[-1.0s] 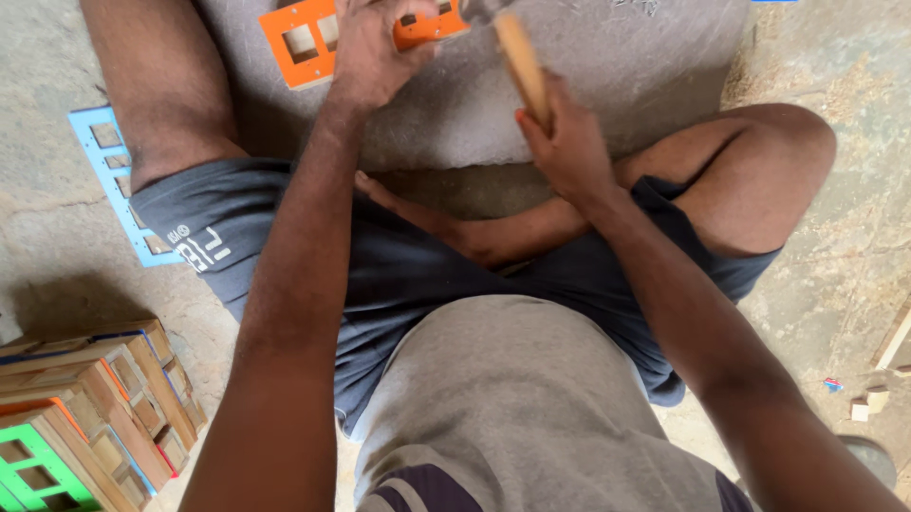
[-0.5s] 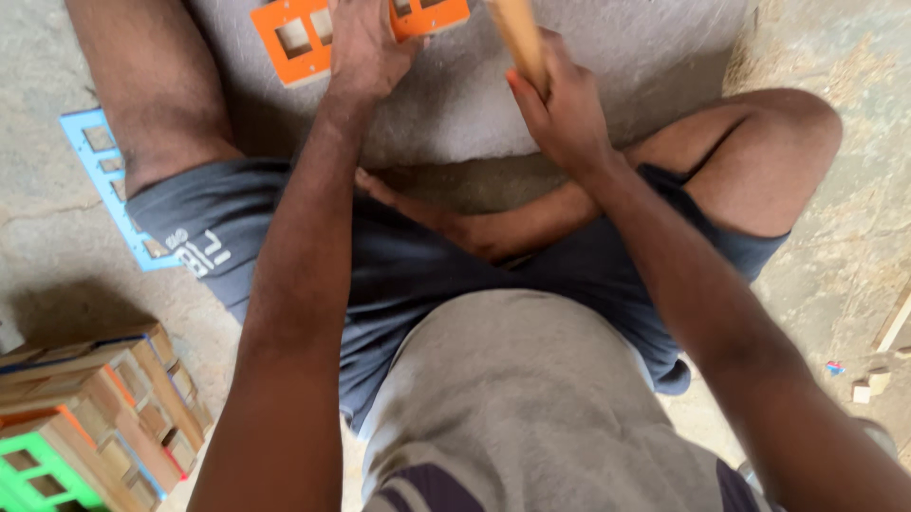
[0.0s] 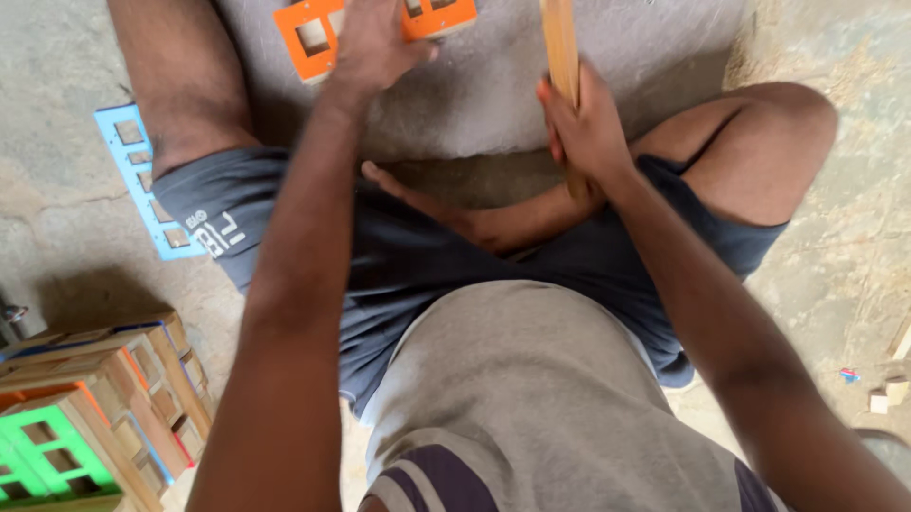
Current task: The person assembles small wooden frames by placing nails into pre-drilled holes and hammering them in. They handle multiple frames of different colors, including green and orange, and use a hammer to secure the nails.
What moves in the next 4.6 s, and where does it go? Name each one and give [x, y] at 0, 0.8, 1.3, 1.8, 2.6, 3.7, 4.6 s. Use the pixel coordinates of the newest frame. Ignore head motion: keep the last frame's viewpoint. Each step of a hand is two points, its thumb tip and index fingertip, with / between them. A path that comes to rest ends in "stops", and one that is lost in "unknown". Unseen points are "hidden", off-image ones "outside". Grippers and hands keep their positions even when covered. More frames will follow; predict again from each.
wooden frame with orange faceplate: [374, 18] [387, 15] outside outside stops
hammer with wooden handle: [564, 68] [526, 127] [520, 125] [516, 133] [531, 120] [530, 121] [519, 129]
left hand: [431, 53]/outside [364, 78]/outside [379, 64]/outside outside [417, 66]/[409, 34] outside outside
right hand: [544, 92]/[552, 95] [514, 155]/[537, 155] [507, 155]/[533, 146] [497, 153]/[519, 130] [510, 147]/[535, 117] [510, 146]/[532, 116] [501, 148]/[521, 125]

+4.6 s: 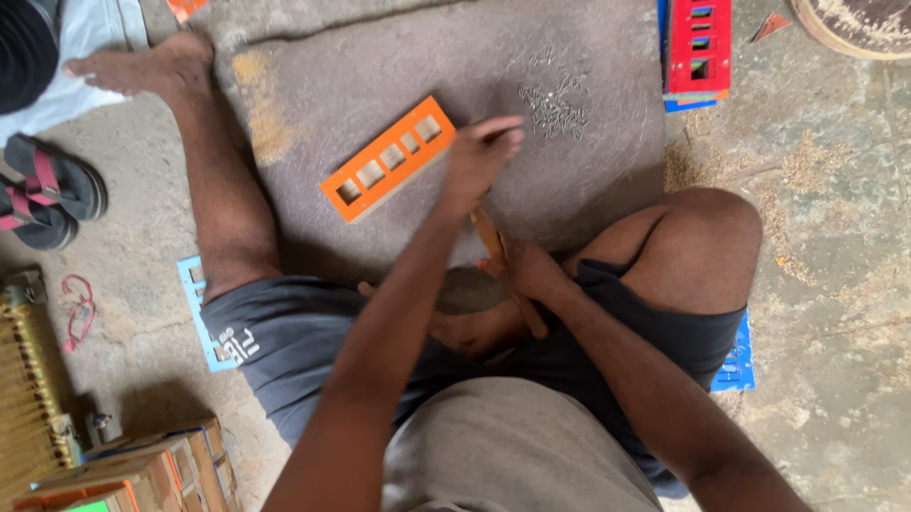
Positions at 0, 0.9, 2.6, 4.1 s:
wooden frame with orange faceplate: [387, 158] [399, 164] [408, 154] [364, 182]
hammer with wooden handle: [495, 247] [484, 249] [494, 232] [480, 278]
left hand: [514, 135]/[517, 124] [373, 203]/[368, 194] [413, 184]/[375, 129] [543, 110]/[527, 85]
right hand: [479, 265]/[499, 243] [480, 274]/[494, 274] [486, 268]/[500, 262] [456, 284]/[450, 257]

